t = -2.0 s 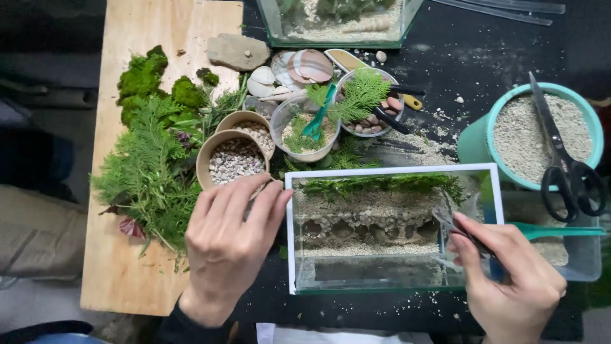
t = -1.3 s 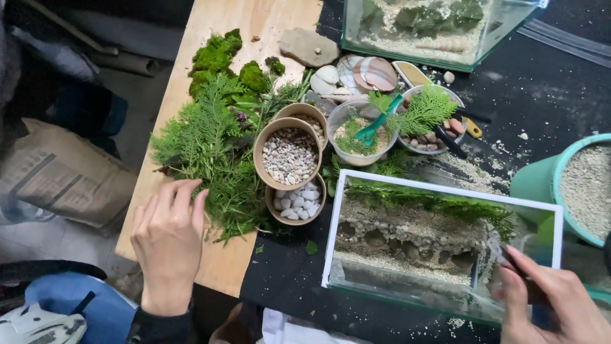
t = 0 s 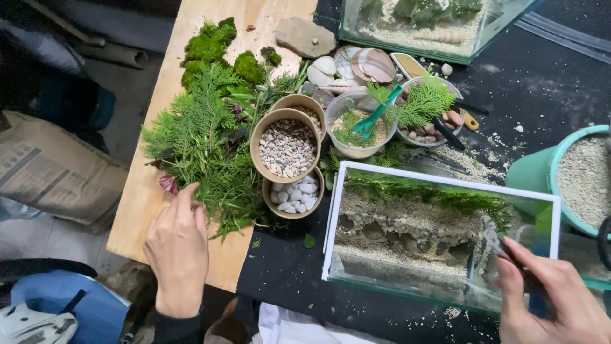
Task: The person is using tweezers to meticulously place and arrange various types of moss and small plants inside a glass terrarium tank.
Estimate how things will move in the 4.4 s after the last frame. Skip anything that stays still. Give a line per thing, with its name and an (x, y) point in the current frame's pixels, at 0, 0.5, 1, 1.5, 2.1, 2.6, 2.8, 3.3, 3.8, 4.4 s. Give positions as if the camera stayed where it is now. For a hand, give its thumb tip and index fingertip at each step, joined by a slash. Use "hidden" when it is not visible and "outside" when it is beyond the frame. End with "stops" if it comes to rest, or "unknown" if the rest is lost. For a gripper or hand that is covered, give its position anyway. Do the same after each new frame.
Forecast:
metal tweezers: (509, 256) (497, 262) (444, 260) (436, 247) (432, 249) (431, 246) (432, 246) (434, 240) (387, 218) hidden
small green plant sprig: hidden (281, 184) (338, 201) (411, 223) hidden hidden hidden (404, 214) (365, 203) hidden
left hand: (201, 211)/(194, 185) (273, 181)/(268, 160) (381, 215)/(415, 191) (384, 214)/(421, 191) (386, 217)/(427, 196) (379, 217)/(428, 197) (381, 215)/(427, 197) (361, 197)/(362, 178) (338, 189)/(352, 169) (349, 190)/(353, 167)
right hand: (499, 261)/(510, 234) (488, 257)/(491, 245) (440, 271)/(440, 246) (431, 253)/(430, 230) (429, 256)/(424, 233) (426, 254)/(423, 230) (427, 252)/(423, 232) (434, 251)/(435, 233) (396, 225)/(407, 231) (393, 218)/(383, 217)

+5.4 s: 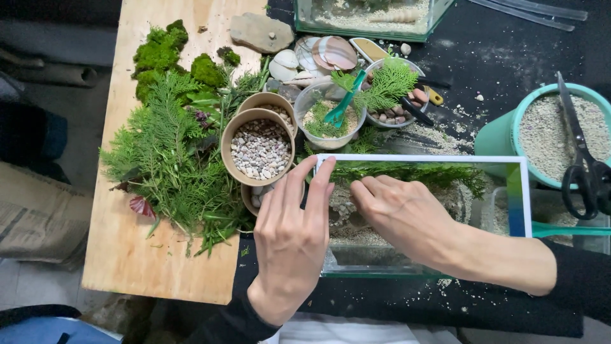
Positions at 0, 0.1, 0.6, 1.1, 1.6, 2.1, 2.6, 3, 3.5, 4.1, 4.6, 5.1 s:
metal tweezers: hidden hidden hidden hidden (389, 199) (388, 197) (390, 195) (377, 194) hidden hidden hidden hidden
small green plant sprig: hidden hidden hidden hidden (363, 192) (356, 185) (361, 181) (351, 178) hidden hidden hidden hidden
left hand: (326, 182)/(329, 159) (326, 182)/(329, 159) (329, 182)/(328, 159) (329, 181)/(330, 159) (342, 186)/(343, 176) (342, 190)/(338, 200) (348, 186)/(343, 188) (335, 181)/(330, 166) (327, 182)/(323, 160) (330, 181)/(325, 160) stops
right hand: (377, 198)/(370, 201) (375, 200)/(370, 200) (374, 199)/(371, 201) (362, 209)/(370, 201) (396, 207)/(397, 197) (402, 205)/(396, 193) (400, 203)/(394, 191) (390, 206)/(386, 191) (384, 201)/(370, 199) (371, 200)/(365, 203) (363, 202)/(363, 206) (365, 200)/(363, 204)

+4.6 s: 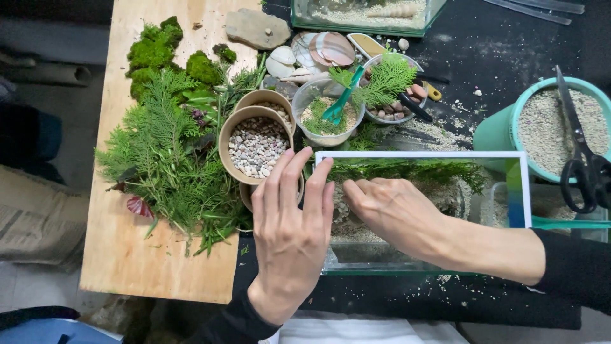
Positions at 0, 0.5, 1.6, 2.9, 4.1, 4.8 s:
left hand: (330, 180)/(323, 159) (331, 181)/(326, 160) (329, 181)/(326, 162) (331, 182)/(327, 163) (334, 181)/(327, 163) (183, 194)/(163, 181)
right hand: (362, 199)/(362, 203) (364, 197)/(362, 201) (358, 204)/(359, 197) (375, 198)/(365, 198) (364, 201)/(374, 204) (446, 223)/(438, 210)

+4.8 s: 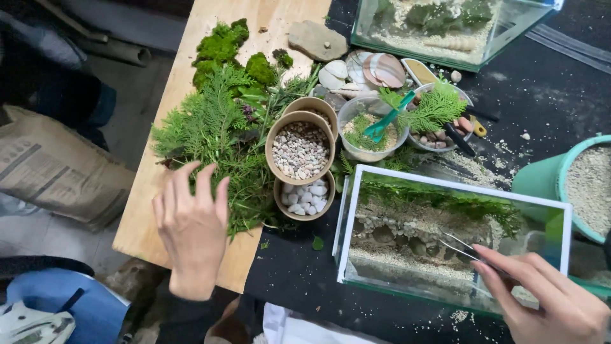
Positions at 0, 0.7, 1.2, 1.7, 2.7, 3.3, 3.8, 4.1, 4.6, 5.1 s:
left hand: (226, 182)/(211, 167) (200, 209)/(191, 210) (184, 212)/(174, 216) (186, 214)/(169, 214) (225, 224)/(216, 220) (258, 205)/(252, 182) (259, 203)/(252, 191) (226, 188)/(213, 182) (231, 185)/(225, 171) (242, 188)/(226, 180)

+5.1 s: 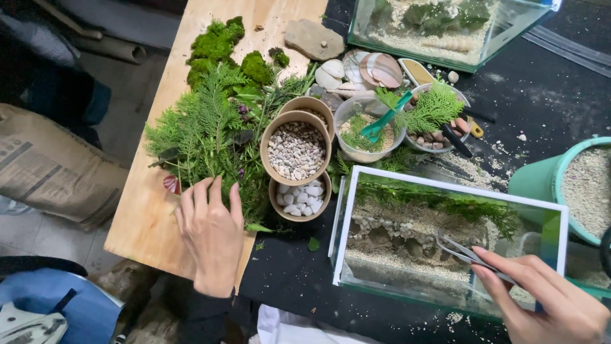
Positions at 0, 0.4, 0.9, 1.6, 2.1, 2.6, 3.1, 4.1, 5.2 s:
metal tweezers: (471, 256) (471, 256) (471, 256) (470, 256) (479, 262) (433, 262) (434, 248) (435, 244) (384, 222)
pale green leafy sprig: hidden hidden hidden hidden hidden (396, 218) (425, 232) (431, 230) hidden
left hand: (236, 188)/(220, 181) (236, 189)/(221, 182) (254, 194)/(247, 194) (243, 197)/(241, 185) (248, 187)/(246, 184) (365, 222)/(377, 210) (398, 235)/(416, 215) (401, 232)/(417, 213) (369, 206)/(368, 178)
right hand: (475, 265)/(473, 247) (473, 264)/(473, 249) (474, 264)/(473, 248) (473, 266)/(474, 248) (482, 265)/(482, 259) (439, 282)/(432, 257) (434, 264)/(434, 237) (440, 260)/(439, 241) (395, 237)/(408, 237)

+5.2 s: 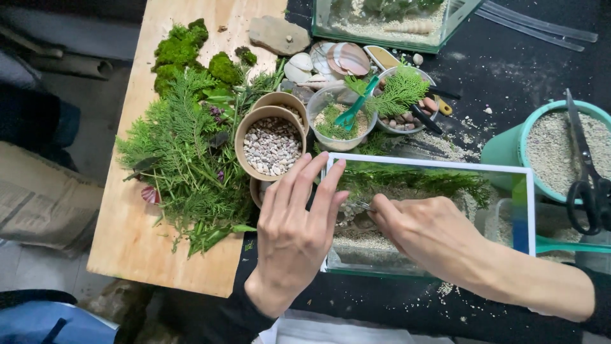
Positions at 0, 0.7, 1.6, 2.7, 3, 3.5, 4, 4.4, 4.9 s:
right hand: (378, 219)/(389, 218) (376, 208)/(366, 198) (365, 211)/(362, 197) (374, 207)/(365, 199) (365, 213)/(366, 200) (371, 210)/(370, 212) (366, 209)/(371, 210) (364, 215)/(369, 205) (364, 209)/(371, 208)

